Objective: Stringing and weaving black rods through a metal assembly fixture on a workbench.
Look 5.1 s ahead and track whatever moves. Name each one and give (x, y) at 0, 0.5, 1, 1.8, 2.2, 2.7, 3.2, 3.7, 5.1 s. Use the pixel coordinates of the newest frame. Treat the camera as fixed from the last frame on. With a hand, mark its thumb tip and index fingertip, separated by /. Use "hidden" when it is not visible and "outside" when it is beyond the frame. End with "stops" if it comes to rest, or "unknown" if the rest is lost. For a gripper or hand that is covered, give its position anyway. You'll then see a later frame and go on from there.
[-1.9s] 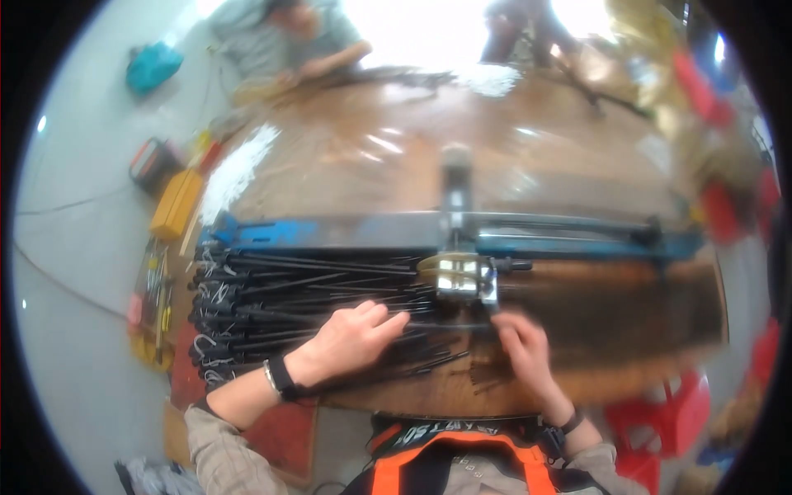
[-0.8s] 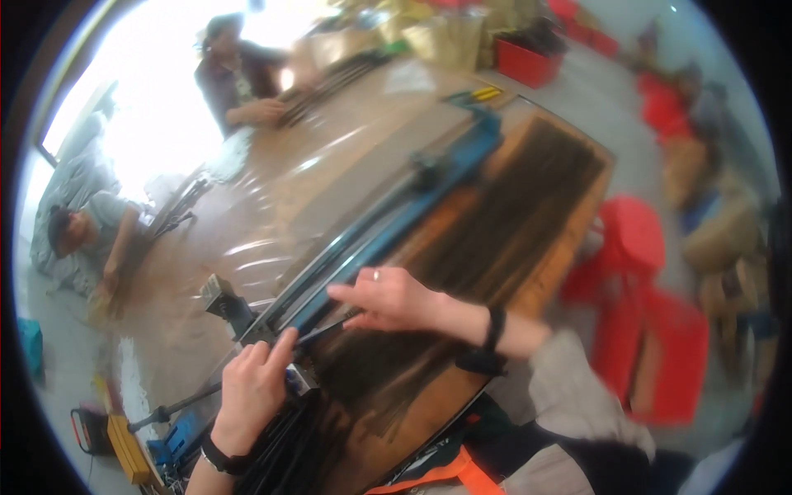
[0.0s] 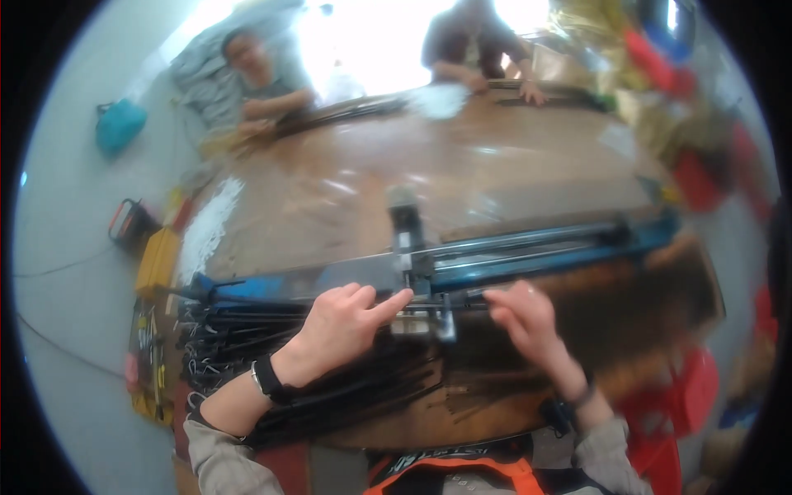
black umbrella shaft: (332, 303) (335, 303) (245, 255) (247, 297) (239, 301) (311, 262) (308, 270) (320, 270) (317, 140)
long thin coil spring: (483, 297) (482, 290) (428, 112) (362, 138) (387, 211) hidden hidden hidden hidden
left hand: (368, 313)/(397, 293) (370, 313)/(399, 294) (251, 260)/(252, 240) (250, 294)/(248, 279) (252, 294)/(253, 281) (378, 259)/(369, 260) (374, 259)/(365, 264) (371, 258)/(364, 262) (317, 332)/(312, 330)
right hand: (501, 309)/(498, 293) (501, 296)/(499, 278) (434, 235)/(428, 229) (373, 244)/(372, 240) (487, 231)/(484, 234) (576, 228)/(576, 227) (540, 273)/(536, 259) (489, 303)/(486, 288) (468, 370)/(470, 365)

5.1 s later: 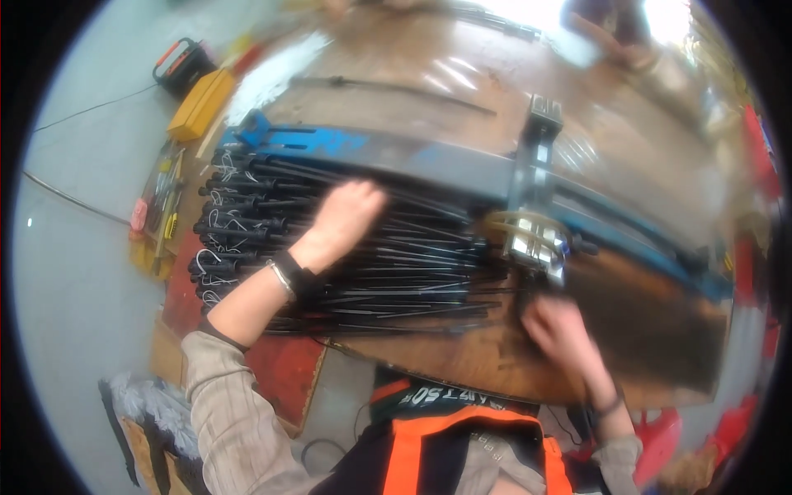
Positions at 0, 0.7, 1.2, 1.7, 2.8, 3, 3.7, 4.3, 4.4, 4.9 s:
black umbrella shaft: hidden (375, 247) (385, 281) (426, 272) (578, 224) (580, 229) (547, 206) (480, 181) (449, 155) (325, 118)
long thin coil spring: hidden hidden (563, 322) (584, 311) (669, 313) (663, 310) (645, 288) (626, 254) (626, 233) (587, 59)
left hand: (387, 213)/(382, 209) (389, 260)/(403, 242) (410, 298)/(427, 286) (455, 300)/(475, 292) (609, 259)/(627, 260) (611, 269)/(629, 270) (587, 240)/(609, 241) (543, 210)/(572, 205) (519, 180)/(540, 174) (357, 111)/(358, 91)
right hand: (533, 319)/(536, 315) (519, 304)/(520, 294) (523, 312)/(521, 304) (546, 319)/(560, 295) (687, 307)/(692, 305) (687, 309)/(688, 309) (641, 303)/(656, 287) (638, 275)/(647, 257) (647, 269)/(654, 253) (537, 142)/(533, 136)

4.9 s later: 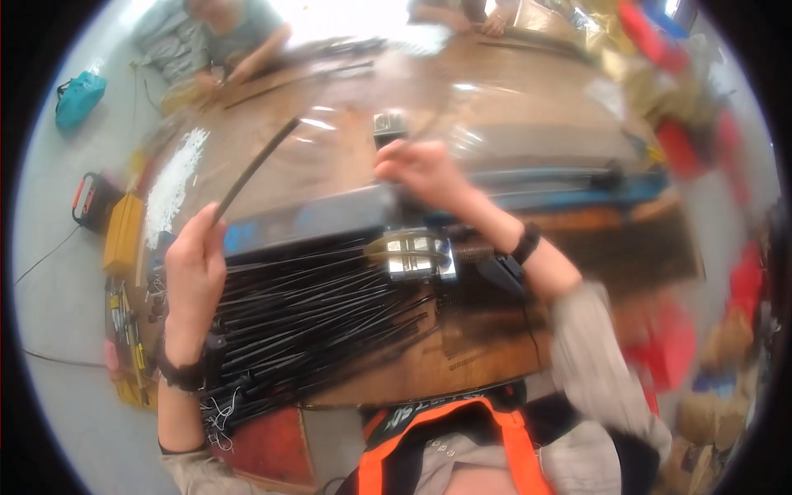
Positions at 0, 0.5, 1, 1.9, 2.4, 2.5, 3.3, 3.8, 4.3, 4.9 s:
black umbrella shaft: (205, 233) (202, 251) (290, 206) (290, 216) (291, 197) (264, 180) (263, 136) stops
black umbrella shaft: hidden hidden hidden hidden hidden hidden hidden hidden (324, 334) (297, 331)
long thin coil spring: (396, 59) (329, 105) hidden hidden hidden hidden hidden hidden hidden hidden
left hand: (217, 224)/(212, 206) (216, 240)/(211, 226) (353, 194)/(341, 197) (351, 194)/(342, 199) (348, 185)/(344, 186) (323, 180)/(321, 177) (325, 306)/(334, 296) (345, 322)/(353, 310) (358, 328)/(369, 313) (381, 331)/(392, 308)
right hand: (380, 165)/(376, 160) (414, 168)/(412, 171) (570, 172)/(571, 174) (498, 251)/(494, 230) (472, 258)/(473, 239) (476, 289)/(481, 273) (469, 297)/(465, 287) (447, 308)/(452, 297) (459, 311)/(463, 301) (481, 303)/(471, 285)

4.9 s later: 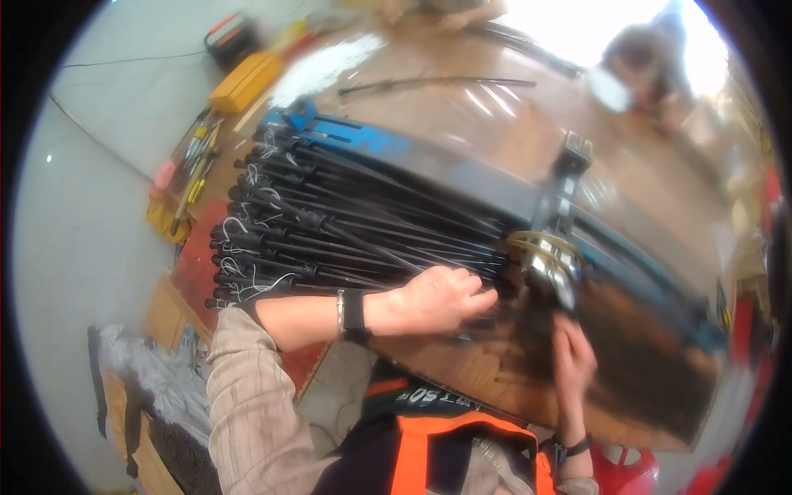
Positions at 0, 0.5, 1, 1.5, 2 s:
black umbrella shaft: (394, 257) (414, 262) (523, 261) (531, 215) (580, 226)
long thin coil spring: hidden hidden (595, 362) (638, 326) (644, 370)
left hand: (469, 306)/(492, 293) (491, 326)/(510, 312) (546, 304)/(561, 302) (583, 272)/(605, 273) (602, 287)/(624, 290)
right hand: (555, 338)/(559, 318) (563, 353)/(568, 336) (579, 342)/(596, 310) (629, 344)/(640, 329) (655, 369)/(662, 366)

